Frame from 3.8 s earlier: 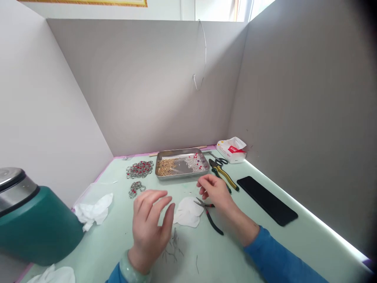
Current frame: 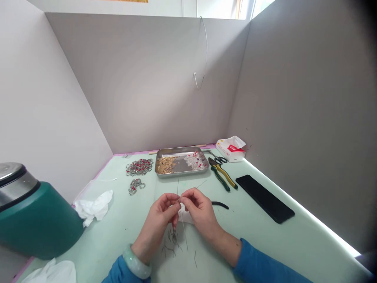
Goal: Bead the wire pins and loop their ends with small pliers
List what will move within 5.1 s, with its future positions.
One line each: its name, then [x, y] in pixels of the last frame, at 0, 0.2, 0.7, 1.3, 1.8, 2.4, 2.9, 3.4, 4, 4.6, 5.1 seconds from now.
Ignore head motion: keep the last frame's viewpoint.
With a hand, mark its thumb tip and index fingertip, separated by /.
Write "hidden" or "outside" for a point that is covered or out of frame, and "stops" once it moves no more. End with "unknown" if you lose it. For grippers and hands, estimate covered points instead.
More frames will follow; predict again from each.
small black-handled pliers: [216, 204] [216, 204] [216, 204] [216, 204] [216, 204] [207, 208] [205, 183] [187, 217] [187, 219] stops
left hand: [181, 204]/[181, 200] [180, 204]/[179, 203] [180, 202]/[179, 208] [178, 199]/[180, 205] [185, 206]/[189, 212] [176, 198]/[175, 203] [174, 198]/[175, 198] [172, 196]/[173, 197] [176, 198]/[177, 200] stops
right hand: [183, 199]/[183, 201] [184, 199]/[183, 201] [183, 198]/[183, 201] [183, 195]/[181, 200] [186, 195]/[188, 204] [210, 213]/[211, 209] [205, 178]/[194, 179] [182, 208]/[181, 224] [182, 211]/[181, 229] [183, 212]/[186, 231] [184, 211]/[185, 232]

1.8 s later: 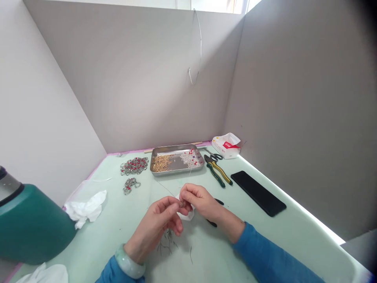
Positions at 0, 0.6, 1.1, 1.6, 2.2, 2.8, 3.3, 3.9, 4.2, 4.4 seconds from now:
small black-handled pliers: [217, 203] [201, 205] [199, 180] [181, 215] [181, 217] [183, 218] [183, 218] [187, 218] stops
thin silver wire: [178, 197] [171, 197] [168, 196] [166, 193] [168, 193] [171, 195] [170, 194] [174, 194] stops
left hand: [179, 204]/[183, 209] [171, 196]/[170, 201] [168, 196]/[169, 196] [166, 194]/[168, 195] [171, 195]/[172, 198] [172, 197]/[172, 198] [171, 195]/[172, 198] [173, 199]/[174, 198] stops
right hand: [181, 192]/[183, 201] [205, 209]/[206, 205] [199, 174]/[189, 176] [177, 205]/[176, 222] [177, 209]/[175, 227] [178, 209]/[180, 228] [178, 208]/[180, 229] [180, 208]/[182, 227] stops

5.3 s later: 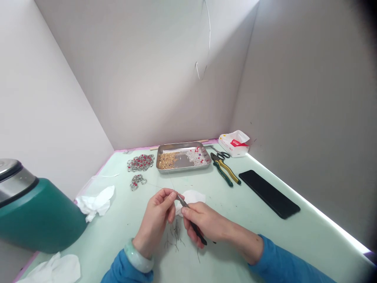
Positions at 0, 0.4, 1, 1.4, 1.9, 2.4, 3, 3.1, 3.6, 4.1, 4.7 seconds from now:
small black-handled pliers: [191, 218] [189, 206] [221, 199] stops
thin silver wire: [176, 193] [176, 196] [183, 197] [184, 196] [188, 200] [184, 200] stops
left hand: [176, 192]/[181, 198] [177, 193]/[181, 199] [180, 196]/[182, 201] [184, 197]/[185, 198] [187, 201]/[189, 201] [186, 199]/[186, 207] [185, 198]/[186, 207] [184, 197]/[185, 208] [186, 200]/[186, 211] [185, 199]/[187, 208] [184, 199]/[184, 212]
right hand: [183, 210]/[187, 227] [186, 210]/[195, 222] [192, 195]/[191, 196] [188, 194]/[190, 198] [190, 196]/[193, 199] [187, 200]/[188, 201] [187, 201]/[186, 197] [187, 201]/[185, 197] [188, 203]/[187, 198] [188, 202]/[187, 198] [189, 204]/[186, 202]

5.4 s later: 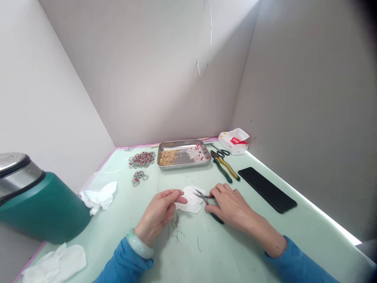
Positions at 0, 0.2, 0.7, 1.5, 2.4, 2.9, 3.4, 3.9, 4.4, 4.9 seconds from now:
small black-handled pliers: [207, 201] [205, 202] [202, 203] [193, 201] [190, 199] [190, 199] [190, 199] [190, 200] [209, 185] [213, 188]
thin silver wire: [181, 193] [180, 194] [176, 191] [175, 190] stops
left hand: [180, 191]/[184, 195] [178, 191]/[182, 194] [175, 188]/[180, 191] [177, 187]/[180, 190] [177, 189]/[180, 192] [175, 189]/[180, 192] [176, 190]/[180, 192] [175, 191]/[180, 194] [175, 189]/[180, 192] [173, 187]/[176, 190]
right hand: [210, 206]/[213, 201] [210, 209]/[210, 207] [206, 195]/[200, 206] [198, 201]/[193, 207] [198, 203]/[195, 209] [197, 203]/[192, 208] [198, 203]/[193, 208] [195, 205]/[191, 206] [211, 189]/[211, 190] [191, 204]/[193, 203]

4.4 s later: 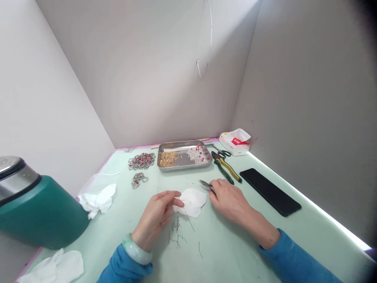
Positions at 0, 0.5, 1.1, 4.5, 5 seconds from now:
small black-handled pliers: [210, 187] [218, 190] stops
folded white tissue: [191, 201] [186, 202] [198, 200] hidden hidden
right hand: [213, 191]/[212, 192] [192, 207]/[194, 206] [202, 192]/[194, 190] unknown

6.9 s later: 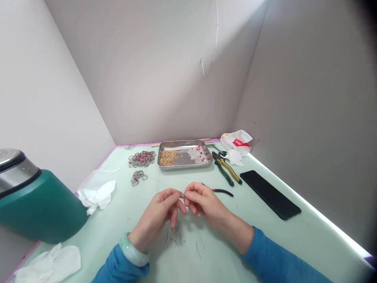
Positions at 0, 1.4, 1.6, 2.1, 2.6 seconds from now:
thin silver wire: [183, 195] [182, 194] [184, 192] [181, 194] [186, 185]
left hand: [180, 193]/[184, 201] [179, 191]/[183, 198] [182, 193]/[186, 198] [182, 193]/[185, 203] [185, 198]/[184, 210]

